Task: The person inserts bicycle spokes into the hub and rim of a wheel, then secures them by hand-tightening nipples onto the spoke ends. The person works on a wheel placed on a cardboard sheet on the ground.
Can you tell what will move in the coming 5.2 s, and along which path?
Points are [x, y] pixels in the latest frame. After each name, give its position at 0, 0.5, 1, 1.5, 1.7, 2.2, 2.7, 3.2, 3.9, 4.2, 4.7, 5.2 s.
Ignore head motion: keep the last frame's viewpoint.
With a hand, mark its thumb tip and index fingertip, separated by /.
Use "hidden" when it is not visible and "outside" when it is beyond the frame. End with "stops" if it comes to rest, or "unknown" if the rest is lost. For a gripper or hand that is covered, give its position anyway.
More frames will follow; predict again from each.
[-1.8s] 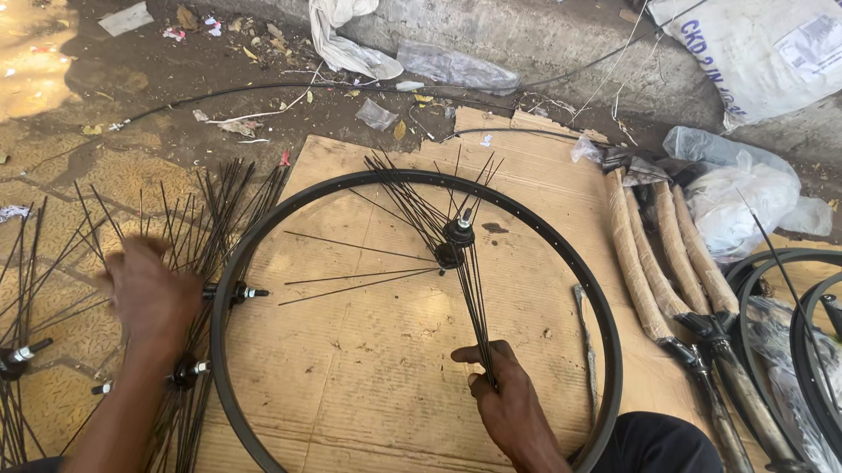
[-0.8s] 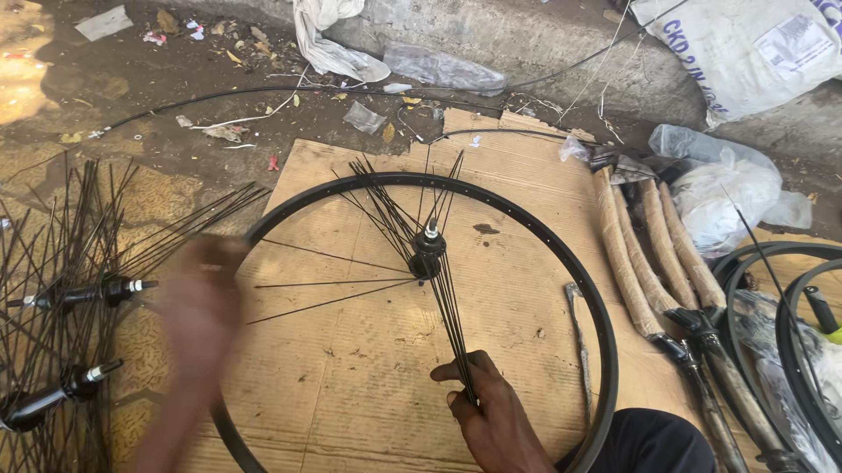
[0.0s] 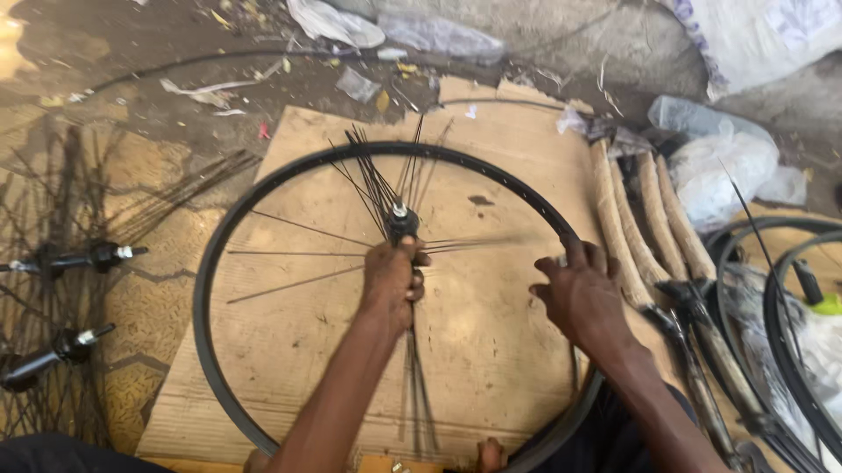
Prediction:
black bicycle rim: [401, 313] [404, 312] [404, 312] [404, 312] [404, 312] [404, 312] [404, 312] [404, 312] [404, 312] [404, 310] [379, 309] [390, 300]
black hub with loose spokes: [401, 229] [408, 227] [408, 230] [409, 226] [413, 224] [416, 223] [412, 224] [422, 223] [421, 224] [424, 224] [408, 230] [417, 224]
left hand: [413, 236]/[424, 245] [416, 242]/[408, 237] [398, 238]/[376, 222] [416, 259]/[406, 258] [417, 259]/[403, 255] [423, 258]/[415, 273] [412, 248]/[421, 271] [455, 268]/[455, 254] [467, 287]/[433, 272] [488, 308]/[461, 285] [564, 332]/[557, 356] [556, 303]/[569, 331]
right hand: [532, 283]/[542, 264] [443, 309]/[426, 296] [441, 304]/[438, 297] [439, 313]/[432, 291] [432, 306]/[423, 281] [436, 307]/[426, 285] [500, 282]/[486, 266] [461, 331]/[469, 310] [579, 359]/[581, 335] [586, 339]/[585, 321] [617, 328]/[608, 315] [702, 344]/[695, 339]

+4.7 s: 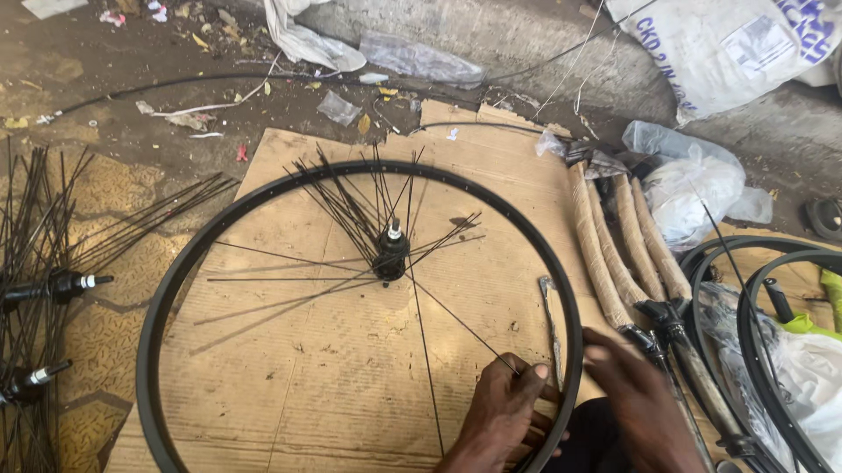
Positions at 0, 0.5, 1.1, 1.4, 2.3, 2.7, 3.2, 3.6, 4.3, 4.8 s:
black bicycle rim: [360, 336] [371, 327] [373, 313] [363, 311] [353, 318] [366, 316] [369, 315] [367, 319] stops
black hub with loose spokes: [391, 254] [399, 247] stops
left hand: [546, 356]/[539, 380] [537, 327]/[551, 355] [540, 328]/[540, 344] [531, 320]/[532, 339] [538, 312]/[545, 328] [541, 305]/[547, 322] stops
right hand: [597, 351]/[588, 337] [678, 365]/[672, 360] [713, 397]/[709, 389] [712, 391]/[710, 384] [698, 388]/[682, 368] [619, 336]/[610, 331] [612, 353]/[603, 343] [599, 354]/[597, 345] [588, 358]/[594, 349] [586, 357]/[595, 349]

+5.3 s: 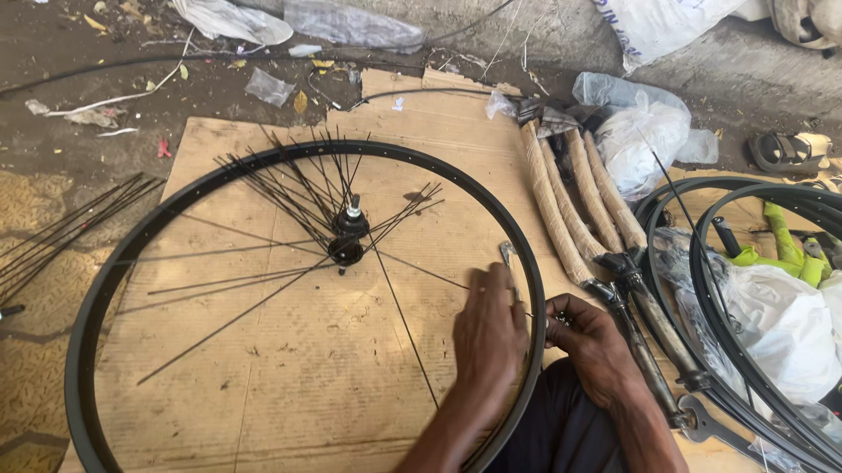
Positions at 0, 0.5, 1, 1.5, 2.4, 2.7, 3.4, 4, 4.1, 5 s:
handful of silver spoke nipples: [563, 318] [565, 323] [563, 326] [564, 326] [561, 326] [561, 326] [581, 345] [572, 373] [566, 372] [554, 371]
left hand: [519, 302]/[509, 295] [526, 315]/[515, 274] [519, 312]/[519, 281] [517, 308]/[522, 288] [527, 316]/[516, 273] [525, 315]/[511, 265] [526, 312]/[513, 267] [526, 312]/[512, 267] [525, 306]/[512, 270] [440, 289]/[413, 254]
right hand: [543, 328]/[539, 323] [541, 327]/[534, 325] [543, 324]/[534, 325] [546, 324]/[537, 327] [543, 328]/[535, 326] [538, 325]/[530, 325] [588, 325]/[574, 315] [577, 349]/[557, 341] [577, 354]/[560, 343] [566, 371]/[555, 360]

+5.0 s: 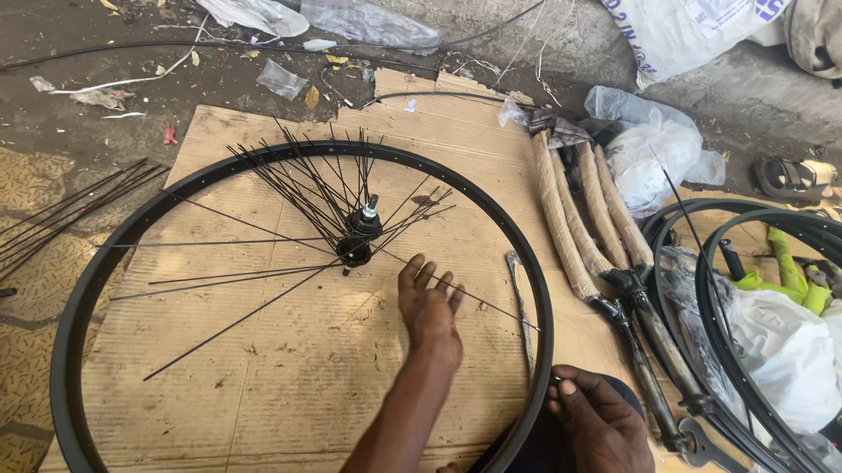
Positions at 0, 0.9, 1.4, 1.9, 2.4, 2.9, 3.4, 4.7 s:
handful of silver spoke nipples: [556, 382] hidden hidden hidden [575, 403] [588, 418] [577, 415] [557, 409]
left hand: [446, 293]/[421, 255] [422, 241]/[420, 226] [456, 260]/[442, 243] [509, 355]/[517, 368] [512, 352]/[504, 354] [514, 357]/[504, 360] [513, 360]/[504, 361] [508, 373]/[528, 344]
right hand: [569, 384]/[558, 371] [429, 203]/[421, 194] [436, 236]/[433, 238] [578, 301]/[567, 283] [587, 390]/[580, 379] [559, 419]/[562, 409] [551, 417]/[560, 407] [531, 398]/[528, 392]

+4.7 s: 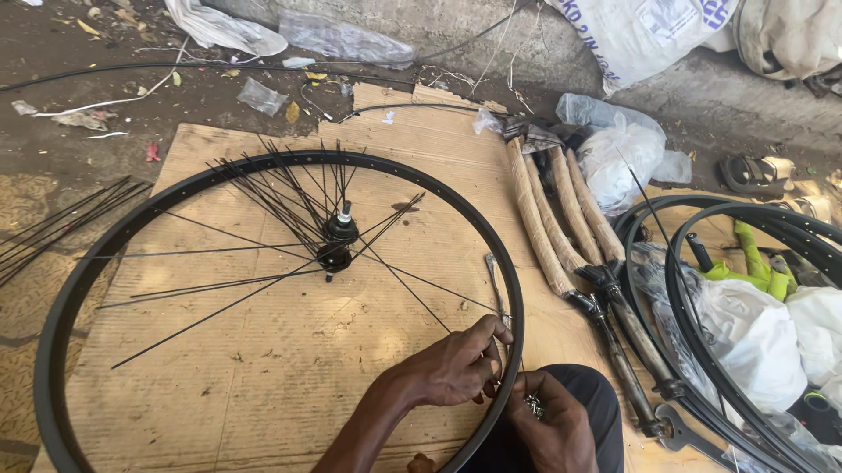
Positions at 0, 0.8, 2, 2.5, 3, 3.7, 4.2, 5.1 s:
left hand: [485, 371]/[504, 343] [488, 374]/[504, 328] [486, 373]/[501, 348] [496, 371]/[500, 346] [490, 394]/[497, 338] [482, 369]/[499, 346] [483, 374]/[499, 346] [489, 369]/[500, 354]
right hand: [509, 395]/[506, 390] [510, 391]/[504, 391] [510, 395]/[508, 393] [511, 404]/[508, 391] [513, 401]/[506, 396] [513, 404]/[512, 399] [513, 406]/[510, 395] [533, 396]/[523, 387]

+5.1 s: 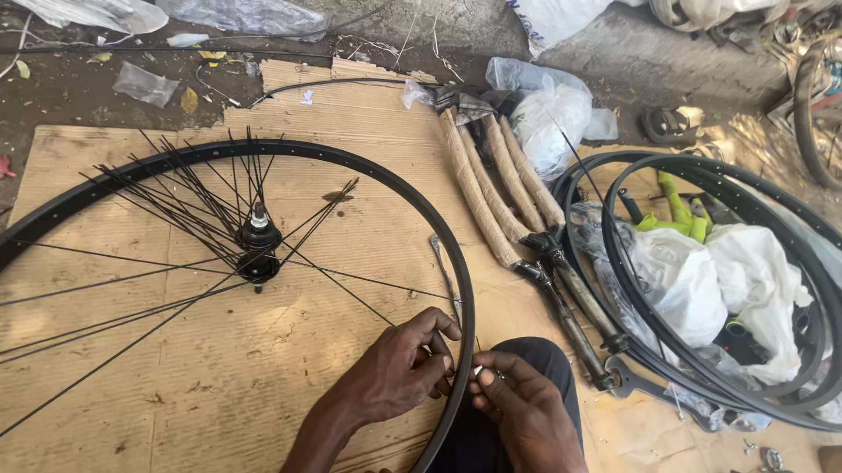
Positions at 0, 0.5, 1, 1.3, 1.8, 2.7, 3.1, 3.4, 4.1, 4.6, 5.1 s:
black bicycle rim: [217, 335] [210, 339] [204, 354] [209, 350] [210, 349] [198, 355] [207, 355] [201, 352] [213, 355] stops
handful of silver spoke nipples: [497, 376] [494, 386] [492, 381] [491, 385] [497, 394] [486, 397] stops
left hand: [442, 360]/[453, 342] [444, 361]/[451, 342] [442, 363]/[448, 343] [446, 365]/[450, 340] [449, 366]/[452, 319] [417, 342]/[434, 331] [280, 281]/[280, 254] [225, 262]/[225, 240] [227, 247]/[226, 231] [231, 254]/[227, 244] [258, 218]/[272, 245]
right hand: [491, 378]/[481, 369] [467, 389]/[474, 383] [465, 383]/[472, 375] [462, 385]/[461, 384] [471, 387]/[466, 382] [464, 384]/[463, 381] [467, 381]/[465, 382] [464, 383]/[462, 380] stops

